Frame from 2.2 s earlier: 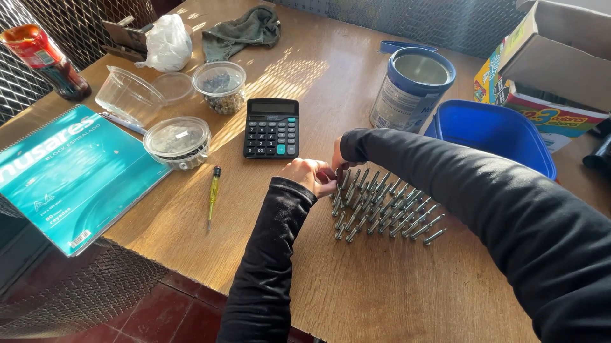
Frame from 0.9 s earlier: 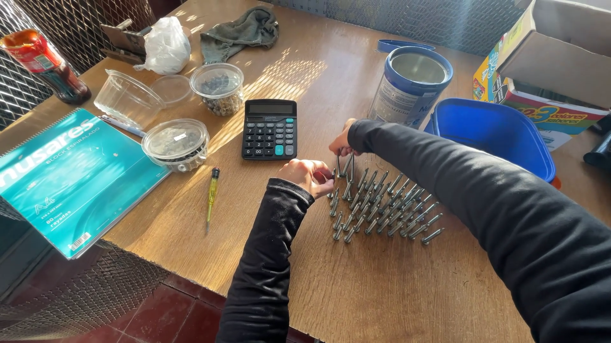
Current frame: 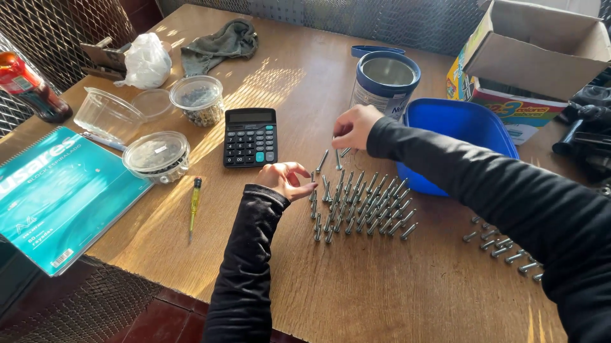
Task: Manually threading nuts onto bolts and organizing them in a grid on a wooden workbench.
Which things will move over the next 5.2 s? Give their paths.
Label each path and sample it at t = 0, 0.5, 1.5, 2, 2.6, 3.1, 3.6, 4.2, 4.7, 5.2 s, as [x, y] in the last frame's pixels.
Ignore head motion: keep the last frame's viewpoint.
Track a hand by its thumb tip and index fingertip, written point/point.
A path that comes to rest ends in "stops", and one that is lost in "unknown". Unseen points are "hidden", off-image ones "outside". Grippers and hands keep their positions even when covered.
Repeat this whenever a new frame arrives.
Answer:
silver steel bolt: [322, 162] [317, 176] [305, 176] [307, 179] [298, 174] stops
silver steel bolt: [337, 159] [326, 178] [319, 165] [322, 164] [324, 147] hidden hidden [323, 181] stops
silver steel bolt: [345, 152] hidden hidden hidden [309, 158] stops
left hand: [315, 188]/[309, 180] [314, 179]/[307, 173] [296, 171]/[292, 169] [296, 178]/[304, 174] [284, 175]/[282, 175] [289, 160]/[287, 153] [290, 162]/[291, 155] stops
right hand: [332, 144]/[332, 138] [316, 170]/[314, 163] [320, 154]/[318, 152] [333, 158]/[323, 149] [335, 141]/[334, 136] [320, 168]/[318, 165] [320, 167]/[318, 162] [315, 178]/[324, 172] [325, 170]/[325, 165] [334, 158]/[329, 154]

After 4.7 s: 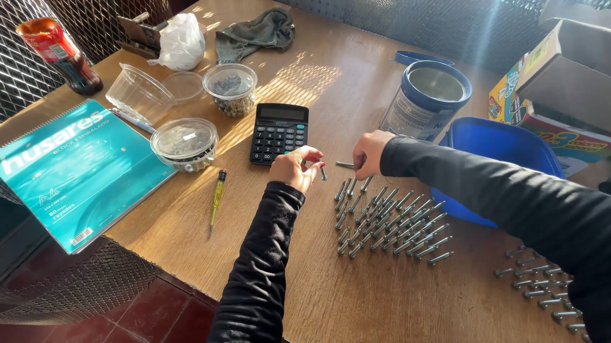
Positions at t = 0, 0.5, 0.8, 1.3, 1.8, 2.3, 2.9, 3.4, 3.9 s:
silver steel bolt: [323, 172] [322, 174] [322, 176] [322, 174] [322, 174] [322, 171] [336, 168] [391, 167] [377, 188]
silver steel bolt: [347, 165] [347, 165] [349, 164] [390, 141] [377, 188] [366, 198] hidden hidden hidden
left hand: [320, 165]/[322, 159] [319, 165]/[321, 160] [319, 167]/[321, 159] [319, 165]/[321, 157] [319, 165]/[321, 157] [319, 162]/[319, 151] [339, 171]/[315, 160] [320, 148]/[316, 147] [329, 152]/[323, 151]
right hand: [356, 177]/[356, 173] [366, 166]/[361, 161] [353, 165]/[350, 157] [390, 139]/[377, 125] [377, 176]/[369, 179] [367, 192]/[365, 190] [334, 182]/[327, 162] [398, 160]/[396, 162] [377, 188]/[376, 185]

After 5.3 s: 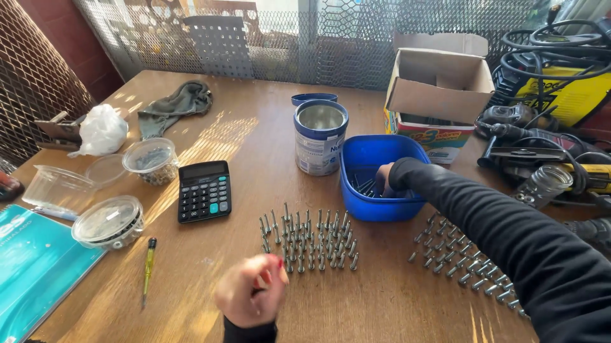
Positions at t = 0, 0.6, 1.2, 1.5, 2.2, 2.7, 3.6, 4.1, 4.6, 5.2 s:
silver steel bolt: hidden [377, 168] [365, 218] [343, 250] [296, 278] stops
left hand: [273, 257]/[273, 265] [369, 302]/[358, 309] [388, 329]/[381, 332] [393, 337]/[381, 342] outside [389, 341]/outside outside outside [390, 340]/outside [374, 327]/[367, 310]
right hand: [384, 198]/[379, 190] [377, 172]/[378, 171] [370, 210]/[370, 207] [351, 245]/[348, 241] [297, 275]/[298, 267] [374, 177]/[383, 165] [362, 196]/[366, 178] [375, 189]/[375, 179] [380, 193]/[381, 183] [418, 201]/[411, 196]

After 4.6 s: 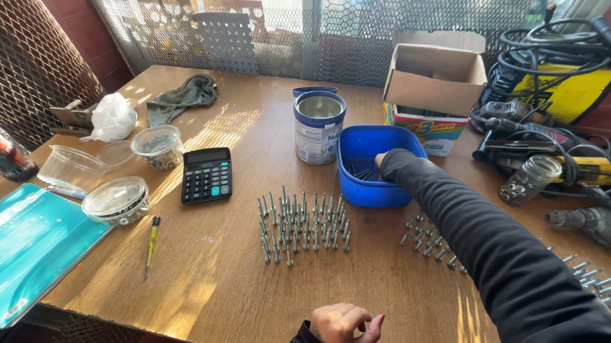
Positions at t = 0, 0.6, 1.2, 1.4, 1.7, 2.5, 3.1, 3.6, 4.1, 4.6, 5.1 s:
silver steel bolt: hidden [394, 164] [341, 265] [344, 272] [331, 270] [309, 253] stops
left hand: [381, 313]/[365, 327] [365, 297]/[359, 280] [324, 267]/[318, 252] [326, 272]/[327, 268] [308, 264]/[310, 261] [303, 249]/[303, 247] [303, 247]/[297, 241] [321, 262]/[311, 251] stops
right hand: [377, 182]/[379, 173] [409, 181]/[403, 177] [355, 281]/[350, 275] [351, 288]/[346, 282] [356, 306]/[336, 277] [357, 313]/[343, 299] [364, 319]/[349, 302] [366, 162]/[367, 157] [372, 190]/[375, 183] stops

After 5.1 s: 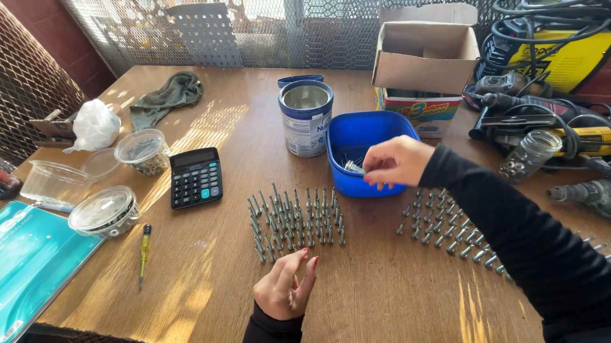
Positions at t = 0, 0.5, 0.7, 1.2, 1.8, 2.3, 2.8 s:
silver steel bolt: [354, 169] [354, 247] [352, 247] [318, 253] [305, 248] [312, 248] [312, 248]
left hand: [314, 260]/[306, 254] [354, 257]/[347, 249] [347, 256]/[341, 243] [318, 254]/[315, 251] [305, 249]/[296, 235] [318, 246]/[292, 230] [361, 271]/[351, 260]
right hand: [366, 180]/[369, 178] [354, 251]/[352, 247] [352, 253]/[350, 248] [376, 248]/[367, 237] [371, 246]/[362, 238] [391, 232]/[380, 224] [371, 150]/[370, 149]

